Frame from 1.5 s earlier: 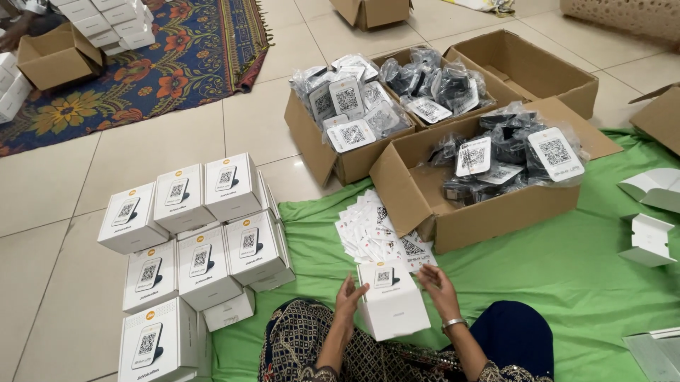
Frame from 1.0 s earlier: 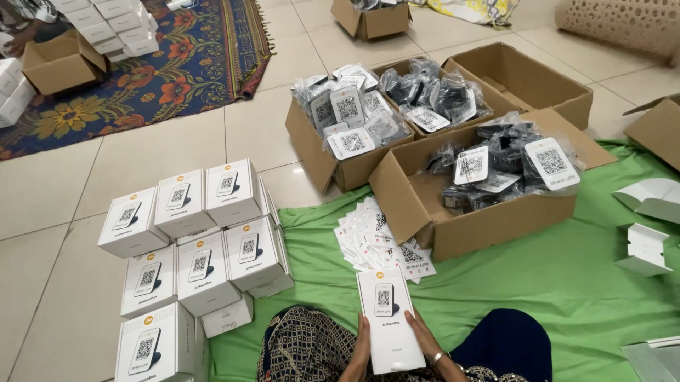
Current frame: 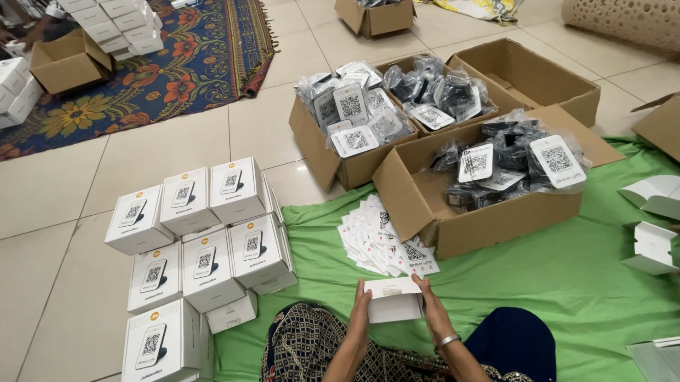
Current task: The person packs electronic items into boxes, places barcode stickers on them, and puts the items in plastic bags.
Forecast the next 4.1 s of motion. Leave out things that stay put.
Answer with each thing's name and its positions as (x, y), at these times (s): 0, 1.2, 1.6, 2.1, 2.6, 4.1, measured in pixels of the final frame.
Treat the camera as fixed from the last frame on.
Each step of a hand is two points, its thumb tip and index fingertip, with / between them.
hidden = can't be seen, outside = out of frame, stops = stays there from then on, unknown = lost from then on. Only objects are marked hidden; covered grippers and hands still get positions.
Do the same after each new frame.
white JioVoiceBox box: (393, 299) (381, 305) (374, 309) (222, 287) (131, 269) hidden
left hand: (368, 288)/(360, 281) (369, 308)/(359, 290) (362, 299)/(355, 296) (203, 312)/(211, 301) (113, 293)/(114, 284) (504, 285)/(499, 262)
right hand: (426, 280)/(412, 275) (383, 340)/(372, 279) (387, 325)/(365, 293) (242, 315)/(204, 312) (163, 304)/(119, 293) (552, 308)/(585, 291)

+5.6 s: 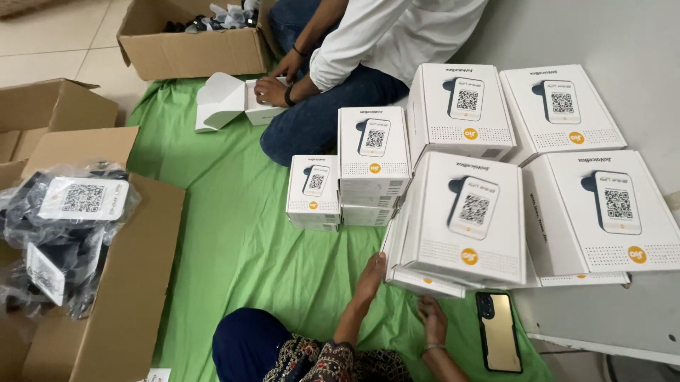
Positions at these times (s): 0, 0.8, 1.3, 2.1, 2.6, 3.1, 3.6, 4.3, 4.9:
white JioVoiceBox box: (467, 215) (415, 238) (279, 267) outside outside outside outside outside outside
white JioVoiceBox box: (425, 274) (367, 289) (183, 308) outside outside stops
stack of white JioVoiceBox boxes: (409, 280) (353, 295) outside outside outside stops
left hand: (382, 256)/(383, 251) (330, 261)/(343, 260) (161, 353)/(211, 315) outside outside outside outside outside outside
right hand: (428, 304)/(428, 292) (394, 235)/(389, 233) (299, 294)/(296, 287) outside outside outside outside outside/(218, 380) outside

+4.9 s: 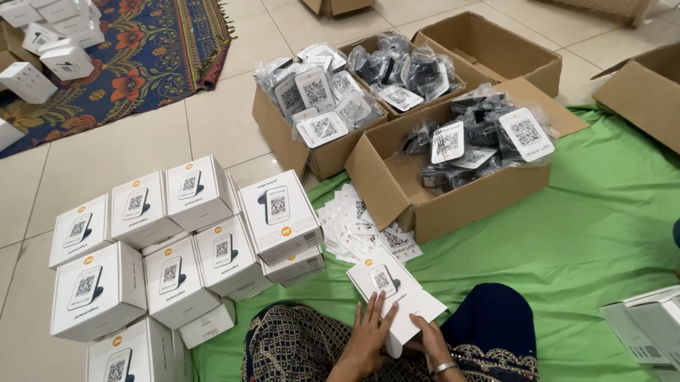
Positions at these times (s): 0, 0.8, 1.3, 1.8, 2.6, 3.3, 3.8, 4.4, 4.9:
white JioVoiceBox box: (388, 294) (379, 283) (386, 296) (382, 294) (380, 293) (382, 293) (371, 268) (378, 286) (378, 286)
QR speaker device in plastic bag: (447, 142) (447, 142) (447, 142) (447, 142) (447, 142) (447, 142) (438, 146) (443, 222) (412, 280)
left hand: (385, 359)/(395, 303) (359, 295)/(357, 287) (353, 283)/(353, 278) (360, 317)/(359, 303) (370, 242)/(349, 218) (402, 257)/(392, 240) (413, 241)/(408, 231) (407, 250)/(395, 233) (404, 304)/(397, 286)
right hand: (415, 314)/(411, 311) (377, 308)/(377, 299) (381, 326)/(384, 325) (385, 319)/(386, 305) (387, 313)/(377, 292) (417, 249)/(411, 244) (439, 153)/(452, 158) (444, 234)/(440, 223) (411, 305)/(413, 281)

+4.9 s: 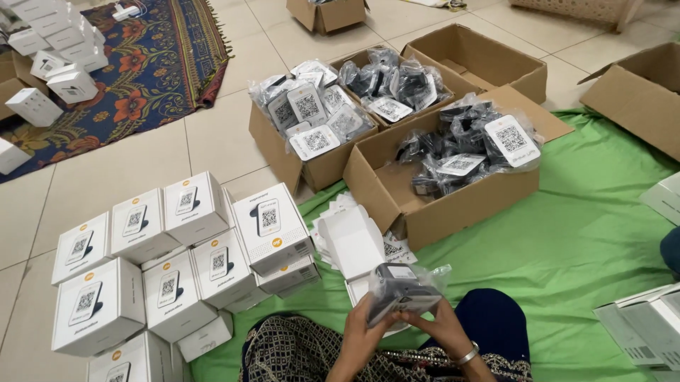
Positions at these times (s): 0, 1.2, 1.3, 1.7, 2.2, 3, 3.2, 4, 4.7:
QR speaker device in plastic bag: (404, 291) (380, 299) (379, 300) (377, 298) (377, 295) (376, 295) (376, 294) (376, 299) hidden
QR code sticker: hidden hidden hidden hidden hidden hidden hidden (441, 255) (372, 306)
left hand: (395, 315)/(389, 297) (378, 305)/(359, 281) (381, 322)/(356, 286) (376, 339)/(360, 294) (378, 329)/(366, 285) (374, 304)/(376, 277) (374, 302)/(376, 277) (373, 313)/(379, 278) (331, 262)/(330, 266)
right hand: (405, 316)/(408, 292) (397, 322)/(395, 323) (396, 323)/(395, 321) (396, 325)/(406, 305) (396, 323)/(392, 293) (393, 269)/(387, 251) (396, 261)/(391, 256) (457, 267)/(459, 269) (366, 333)/(371, 295)

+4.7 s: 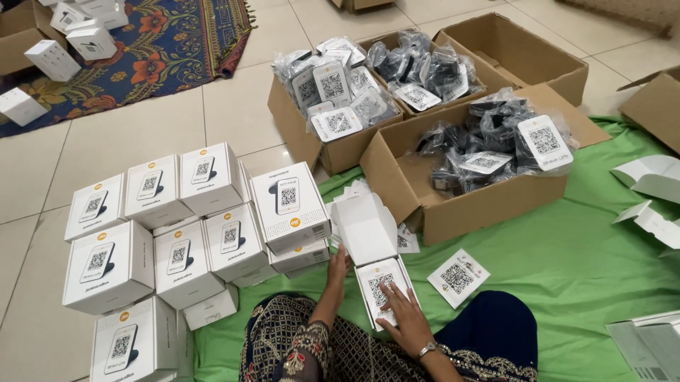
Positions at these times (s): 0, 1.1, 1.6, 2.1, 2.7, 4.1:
white JioVoiceBox box: (386, 289) (389, 289) (392, 287) (390, 303) (391, 300) (381, 289)
QR code sticker: (385, 292) (391, 305) (391, 305) hidden hidden hidden
left hand: (344, 245)/(341, 249) (342, 260)/(357, 254) (357, 264)/(356, 260) (363, 300)/(347, 286) (374, 301)/(361, 294) (374, 290)/(352, 269)
right hand: (375, 318)/(383, 281) (412, 304)/(422, 298) (428, 296)/(427, 283) (432, 287)/(429, 281) (408, 294)/(407, 295) (394, 303)/(404, 274)

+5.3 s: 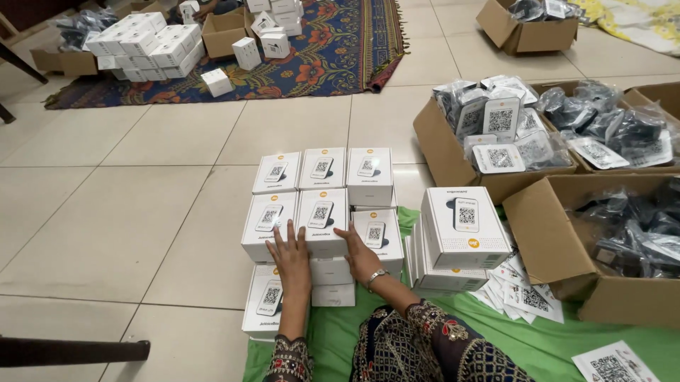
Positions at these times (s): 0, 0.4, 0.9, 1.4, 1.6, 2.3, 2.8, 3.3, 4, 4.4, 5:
white JioVoiceBox box: (465, 224) (465, 224) (458, 229) (542, 341) outside (535, 372) (534, 364) (545, 359) (541, 355) (534, 352) (523, 353)
left hand: (305, 252)/(302, 227) (309, 256)/(300, 230) (441, 229)/(414, 219) (520, 343)/(487, 290) outside/(539, 325) (526, 362)/(489, 330) (506, 350)/(477, 330) outside/(546, 347) (523, 353)/(523, 338) (525, 317)/(521, 314) (542, 351)/(534, 320)
right hand: (348, 258)/(338, 230) (360, 276)/(349, 241) (472, 242)/(489, 228) (601, 358)/(576, 321) outside/(588, 337) (567, 381)/(553, 373) (590, 379)/outside outside/(582, 380) outside/(530, 367) outside/(516, 372) outside/(514, 376)

